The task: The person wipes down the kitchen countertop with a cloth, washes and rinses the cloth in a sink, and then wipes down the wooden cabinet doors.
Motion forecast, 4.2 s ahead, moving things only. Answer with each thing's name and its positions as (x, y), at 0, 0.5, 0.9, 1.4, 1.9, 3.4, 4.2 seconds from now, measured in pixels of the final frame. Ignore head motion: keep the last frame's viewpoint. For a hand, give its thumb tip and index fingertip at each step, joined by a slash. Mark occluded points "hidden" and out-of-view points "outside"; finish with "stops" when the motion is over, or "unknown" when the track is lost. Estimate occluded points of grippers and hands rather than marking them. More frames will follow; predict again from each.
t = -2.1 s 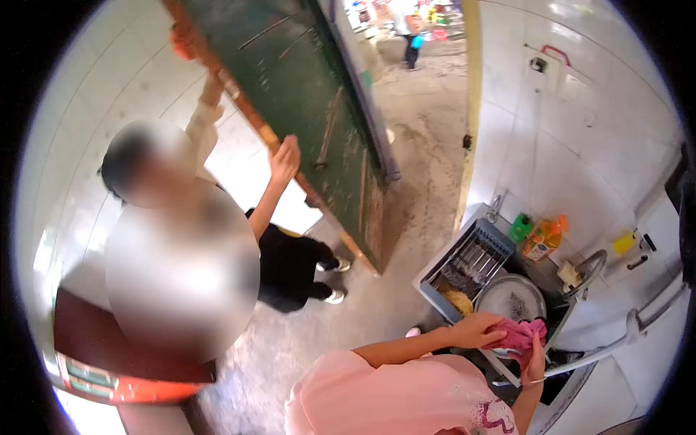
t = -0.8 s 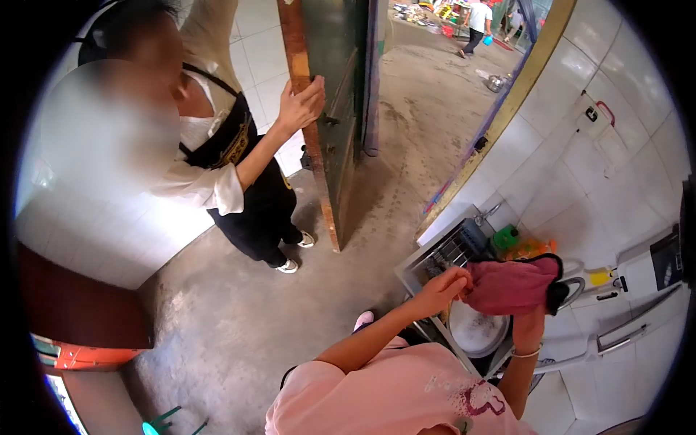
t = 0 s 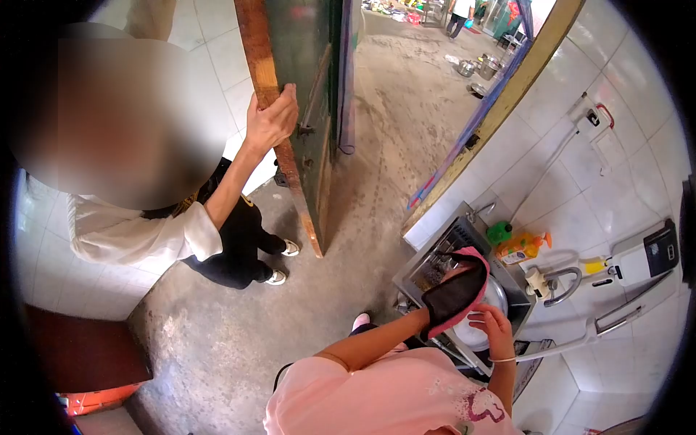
pink and black cloth: (457, 291) (463, 307) (456, 307) (481, 321) (518, 372) (552, 373) (572, 358)
left hand: (472, 277)/(484, 274) (481, 291)/(489, 283) (474, 296)/(479, 286) (491, 331)/(500, 319) (512, 376)/(521, 380) (640, 262)/(650, 240) (634, 281)/(638, 273)
right hand: (488, 309)/(477, 305) (488, 280)/(475, 288) (480, 282)/(474, 297) (503, 321)/(491, 308) (526, 377)/(528, 363) (563, 378)/(564, 368) (581, 360)/(581, 350)

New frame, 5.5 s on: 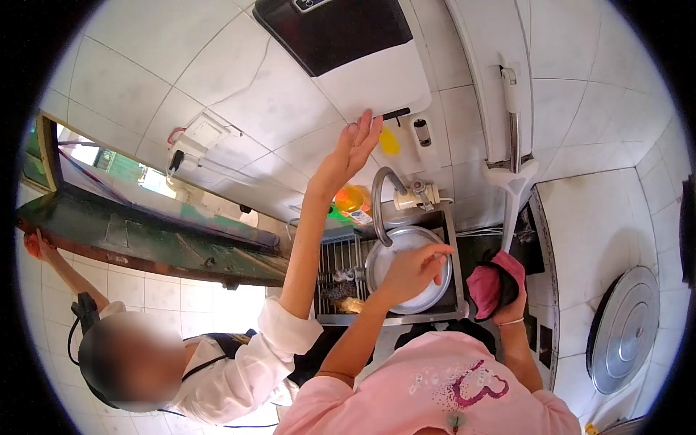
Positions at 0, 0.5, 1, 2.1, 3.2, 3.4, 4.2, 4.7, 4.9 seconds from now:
pink and black cloth: (494, 286) (498, 291) (500, 297) (517, 298) (523, 292) (525, 291) (513, 294) stops
left hand: (441, 258)/(449, 250) (442, 277)/(450, 271) (452, 278)/(459, 264) (372, 108)/(333, 103) (360, 117)/(348, 113) (362, 119)/(347, 114) (293, 93)/(287, 76) (288, 81)/(302, 70) (177, 69)/(216, 48)
right hand: (512, 270)/(501, 258) (521, 273)/(509, 260) (515, 282)/(509, 269) (536, 283)/(529, 270) (542, 281)/(534, 267) (542, 279)/(537, 266) (529, 277)/(521, 267) stops

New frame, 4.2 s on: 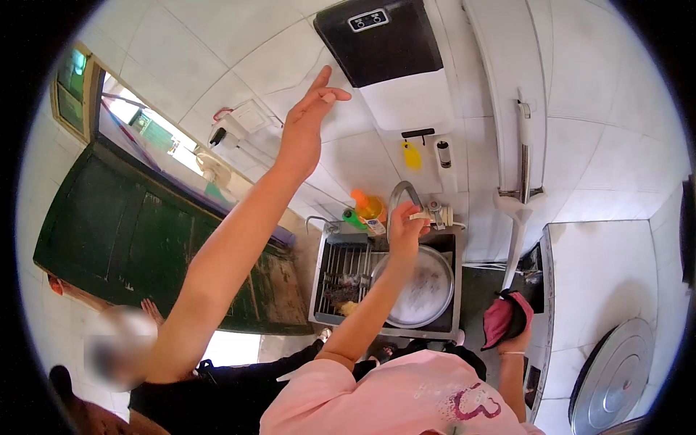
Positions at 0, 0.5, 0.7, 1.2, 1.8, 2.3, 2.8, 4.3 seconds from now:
pink and black cloth: (506, 320) (503, 320) (506, 319) (498, 316) (498, 317) (495, 315) (489, 315) (482, 325)
left hand: (337, 97)/(335, 82) (335, 86)/(348, 79) (249, 55)/(283, 46) (227, 38)/(268, 24) (411, 234)/(405, 220) (412, 242)/(407, 229) (409, 253)/(402, 240) (363, 107)/(358, 94)
right hand: (524, 306)/(517, 295) (520, 305)/(514, 295) (524, 305)/(516, 295) (516, 301)/(508, 292) (517, 302)/(506, 290) (514, 299)/(503, 290) (506, 299)/(496, 290) (500, 307)/(487, 297)

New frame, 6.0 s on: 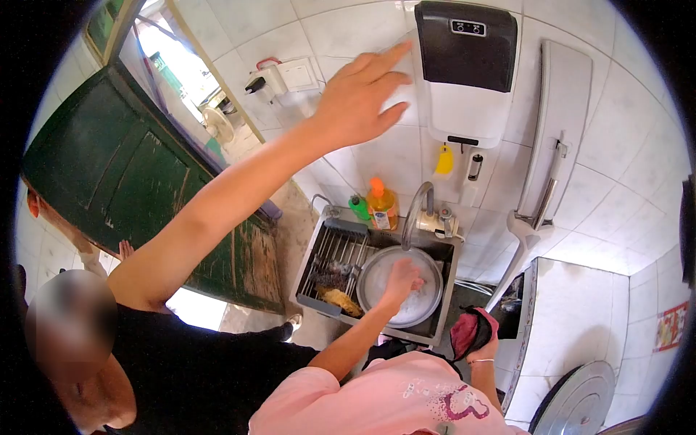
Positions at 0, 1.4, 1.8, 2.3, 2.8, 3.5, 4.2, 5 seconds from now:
left hand: (418, 152)/(418, 136) (462, 89)/(453, 76) (460, 85)/(449, 72) (475, 84)/(462, 72) (480, 85)/(463, 79) (458, 77)/(446, 68) (426, 187)/(425, 171) (422, 277)/(417, 268)

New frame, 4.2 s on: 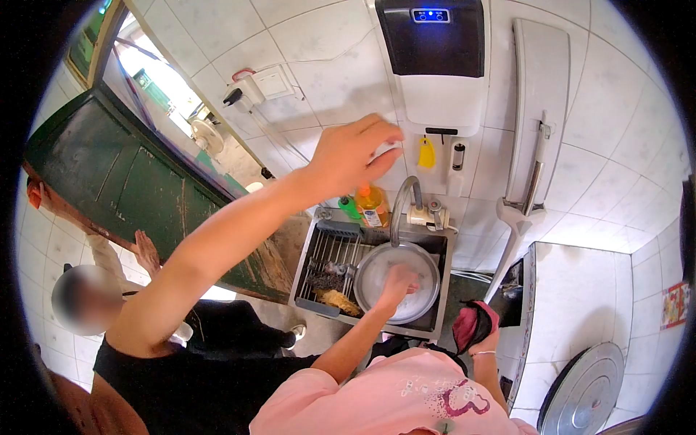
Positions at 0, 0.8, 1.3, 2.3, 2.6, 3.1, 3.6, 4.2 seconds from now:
pink and black cloth: (474, 325) (477, 322) (515, 321) (348, 306) (334, 334) (353, 430) outside outside
left hand: (402, 181)/(400, 165) (413, 272)/(409, 263) (418, 280)/(417, 271) (335, 294)/(356, 294) (334, 314)/(353, 311) outside outside outside
right hand: (491, 311)/(481, 301) (499, 307)/(487, 296) (533, 309)/(518, 300) (309, 315)/(308, 291) (356, 358)/(358, 350) outside outside outside

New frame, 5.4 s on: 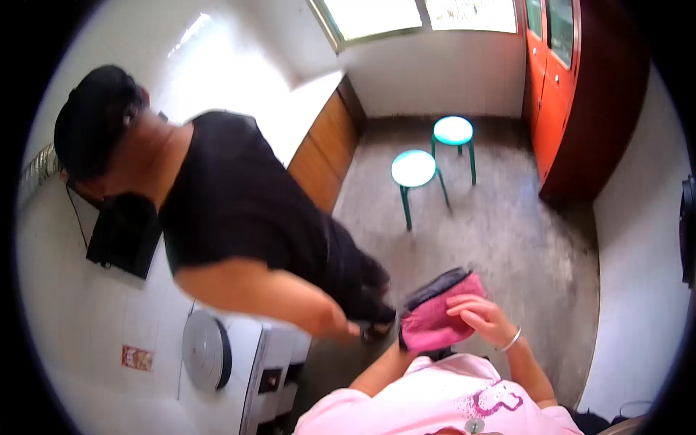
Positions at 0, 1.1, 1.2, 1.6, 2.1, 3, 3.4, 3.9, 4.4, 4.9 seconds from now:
pink and black cloth: (438, 312) (474, 120) (473, 112) (454, 107) (437, 77) (480, 47) (469, 39) (435, 35) (445, 39) (451, 41)
left hand: (451, 306)/(458, 291) (479, 114)/(482, 113) (471, 104)/(478, 103) (451, 97)/(458, 97) (445, 75)/(448, 75) (478, 43)/(484, 42) (467, 36)/(469, 35) (428, 33)/(430, 31) (440, 38)/(440, 39) (448, 42)/(441, 41)
right hand: (466, 310)/(457, 301) (539, 46)/(518, 42) (532, 29)/(514, 21) (496, 8)/(478, 7) (507, 60)/(501, 60) (529, 46)/(525, 47) (508, 39)/(505, 39) (451, 29)/(453, 30) (418, 31)/(421, 30) (417, 35)/(421, 34)

